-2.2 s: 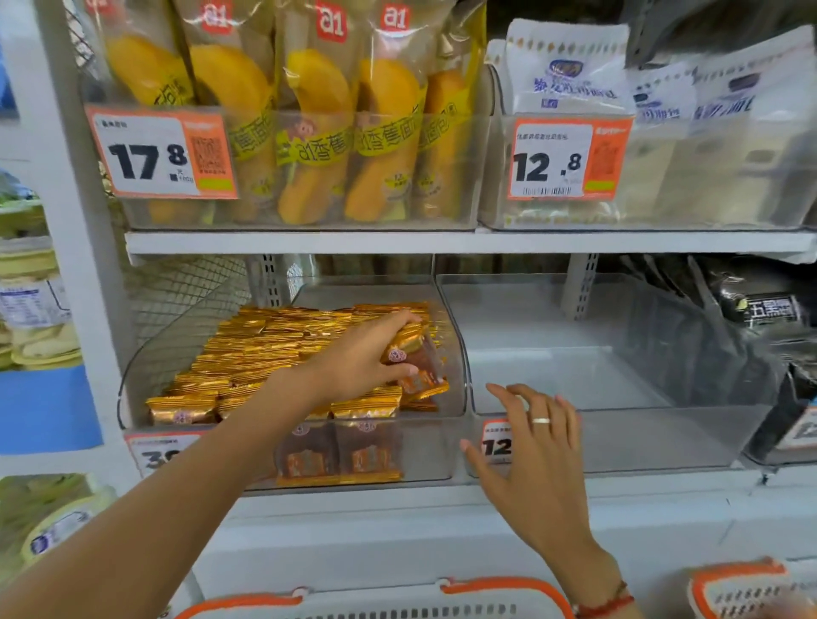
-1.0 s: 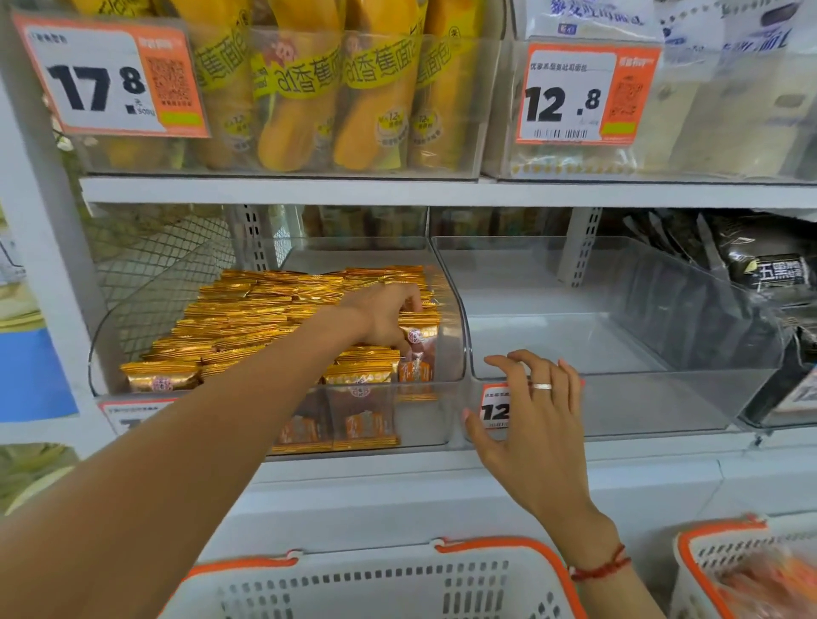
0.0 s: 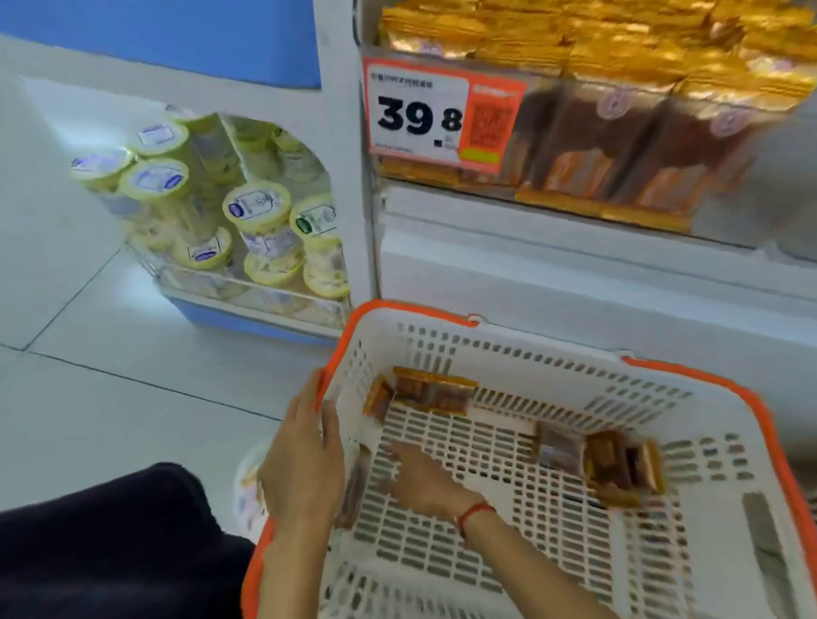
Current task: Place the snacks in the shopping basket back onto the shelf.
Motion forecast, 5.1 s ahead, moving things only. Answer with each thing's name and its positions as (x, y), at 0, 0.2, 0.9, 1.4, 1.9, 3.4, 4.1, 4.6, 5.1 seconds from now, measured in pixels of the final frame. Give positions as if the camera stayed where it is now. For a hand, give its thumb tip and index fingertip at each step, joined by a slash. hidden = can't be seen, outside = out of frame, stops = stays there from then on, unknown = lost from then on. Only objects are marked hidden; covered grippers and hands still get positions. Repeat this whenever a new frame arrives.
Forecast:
gold-edged brown snack packet: (355, 485) (357, 482) (404, 567) (422, 552) (454, 477) (490, 530) hidden hidden hidden
gold-edged brown snack packet: (558, 448) (558, 448) (558, 448) (558, 448) (545, 463) (497, 485) (494, 392) (578, 364) hidden
gold-edged brown snack packet: hidden hidden hidden outside outside (592, 583) (602, 459) (616, 403) (694, 284)
left hand: (327, 398)/(315, 362) (321, 402)/(312, 365) (399, 441)/(411, 414) (423, 581)/(420, 526) (450, 445)/(481, 471) (484, 467)/(489, 464) (486, 379)/(487, 377) (579, 369)/(612, 398) (693, 225)/(674, 231)
right hand: (372, 479)/(381, 444) (338, 503)/(356, 469) (421, 581)/(415, 558) (569, 498)/(563, 452) (545, 480)/(558, 455) (578, 542)/(596, 575) (597, 460)/(558, 418) (627, 398)/(660, 318) (768, 292)/(816, 184)

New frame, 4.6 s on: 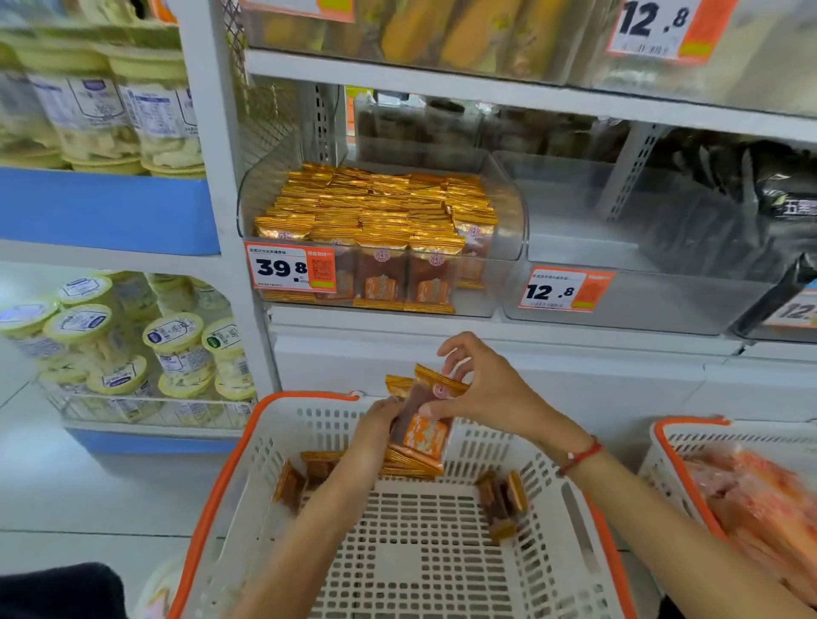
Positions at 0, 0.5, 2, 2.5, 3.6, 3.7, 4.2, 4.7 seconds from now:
gold-edged brown snack packet: (425, 419) (426, 335) (483, 227) (484, 252) (481, 270) stops
gold-edged brown snack packet: (288, 486) (288, 486) (288, 486) (288, 486) (288, 486) (288, 486) (305, 484) (309, 477)
left hand: (404, 402)/(424, 417) (413, 309)/(425, 313) (483, 249)/(492, 197) (480, 247)/(483, 205) (244, 453)/(211, 429) (238, 461)/(217, 445) (235, 465)/(228, 437) (310, 483)/(314, 474)
right hand: (419, 409)/(433, 360) (431, 333)/(453, 286) (540, 265)/(550, 253) (539, 273)/(550, 259) (386, 453)/(378, 438) (349, 484)/(340, 463) (277, 502)/(304, 470) (351, 461)/(353, 451)

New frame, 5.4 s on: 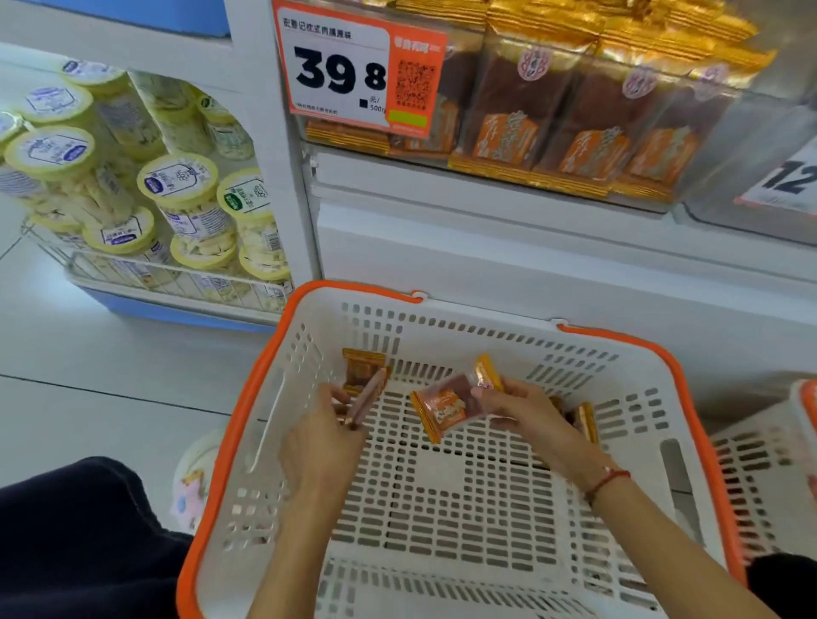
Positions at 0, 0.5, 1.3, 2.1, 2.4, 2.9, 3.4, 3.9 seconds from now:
gold-edged brown snack packet: (366, 397) (414, 431) hidden hidden hidden hidden hidden hidden
gold-edged brown snack packet: (457, 398) (437, 430) (412, 422) (470, 301) hidden hidden hidden hidden
gold-edged brown snack packet: (554, 430) (554, 430) (528, 434) (536, 340) (631, 182) outside (764, 26) (730, 88)
left hand: (376, 406)/(352, 398) (412, 389)/(444, 405) (402, 388)/(411, 390) (507, 303)/(559, 322) (598, 169)/(607, 166) outside (776, 63)/outside (767, 77)/(719, 61)
right hand: (470, 390)/(465, 387) (429, 409)/(451, 385) (525, 443)/(546, 422) (519, 319)/(537, 240) (704, 166)/(700, 98) outside (811, 119)/outside (749, 151)/(801, 104)

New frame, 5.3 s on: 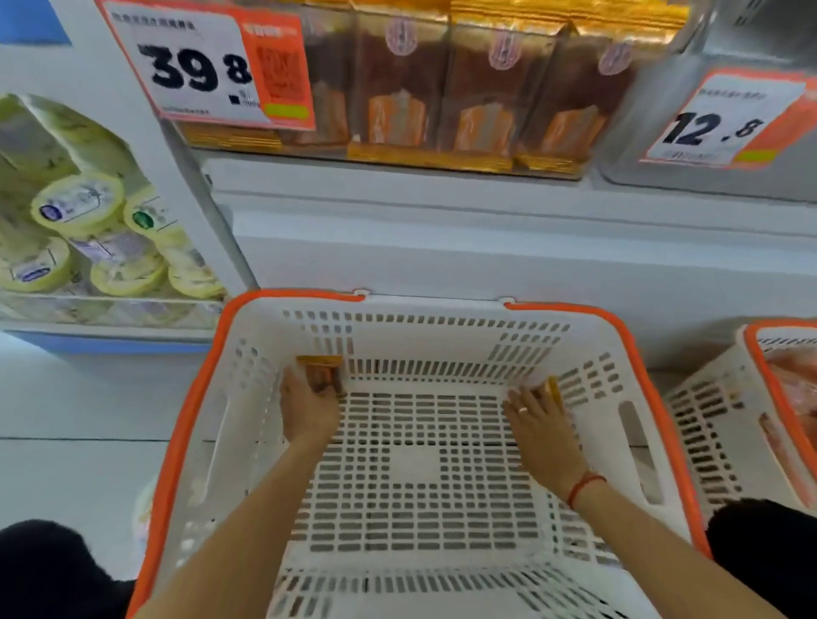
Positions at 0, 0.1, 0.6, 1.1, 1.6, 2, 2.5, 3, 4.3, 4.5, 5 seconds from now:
gold-edged brown snack packet: (322, 375) (322, 375) (350, 398) (385, 352) outside outside outside outside hidden hidden hidden
gold-edged brown snack packet: (546, 393) (546, 393) (511, 417) (475, 314) (496, 49) outside outside outside outside (267, 2) hidden
left hand: (325, 384)/(296, 363) (331, 383)/(294, 371) (358, 396)/(353, 393) (383, 359)/(382, 382) (233, 39)/(213, 6) outside outside (160, 3)/(157, 6) (195, 11)/outside (220, 5)/(222, 34) (269, 65)/outside
right hand: (545, 462)/(531, 420) (538, 431)/(526, 401) (515, 419)/(513, 412) (460, 342)/(470, 279) (453, 83)/outside outside outside outside (270, 76)/outside (259, 54)/(266, 37) (493, 11)/outside

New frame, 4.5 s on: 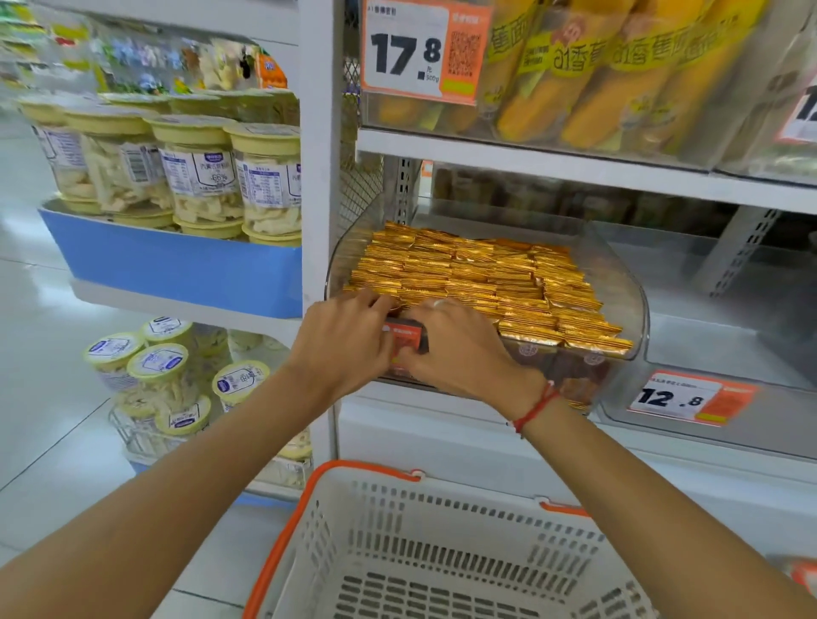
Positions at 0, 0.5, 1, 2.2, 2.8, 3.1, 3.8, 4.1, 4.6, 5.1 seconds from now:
white shopping basket with orange handles: (447, 551) (447, 551) (447, 551) outside outside (291, 605) stops
gold-edged brown snack packet: hidden hidden hidden outside outside outside outside outside (635, 603) (613, 410)
left hand: (387, 328)/(378, 327) (400, 346)/(399, 305) (400, 371)/(393, 313) outside/(101, 588) outside/(120, 586) (326, 584)/(325, 550) outside/(520, 559) outside/(518, 559) (597, 571)/(586, 536) (569, 416)/(547, 398)
right hand: (396, 340)/(398, 326) (519, 335)/(509, 316) (544, 367)/(534, 337) outside/(544, 592) outside/(541, 580) outside/(550, 618) outside outside (648, 574)/(618, 584) (618, 404)/(616, 365)

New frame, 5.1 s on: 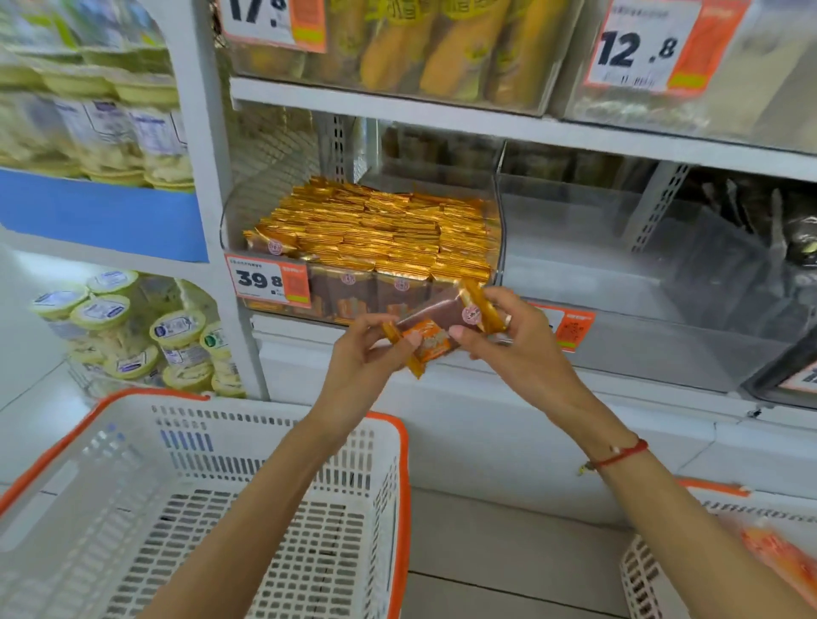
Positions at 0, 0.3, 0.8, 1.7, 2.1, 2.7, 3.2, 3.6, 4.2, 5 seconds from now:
gold-edged brown snack packet: (443, 327) (413, 227) (371, 210) (377, 205) (366, 191) (370, 234) (366, 233) (353, 250) hidden hidden
left hand: (414, 335)/(406, 323) (282, 262)/(292, 247) (254, 220)/(258, 219) (302, 257)/(307, 262) (271, 239)/(283, 227) (282, 236)/(295, 239) (276, 264)/(285, 244) (287, 274)/(297, 269) (332, 279)/(336, 261) (341, 298)/(339, 249)
right hand: (450, 323)/(456, 291) (424, 229)/(435, 200) (383, 211)/(395, 186) (389, 207)/(399, 186) (377, 208)/(399, 183) (373, 241)/(382, 211) (367, 238)/(363, 205) (349, 257)/(345, 236) (358, 288)/(349, 255) (404, 315)/(391, 267)

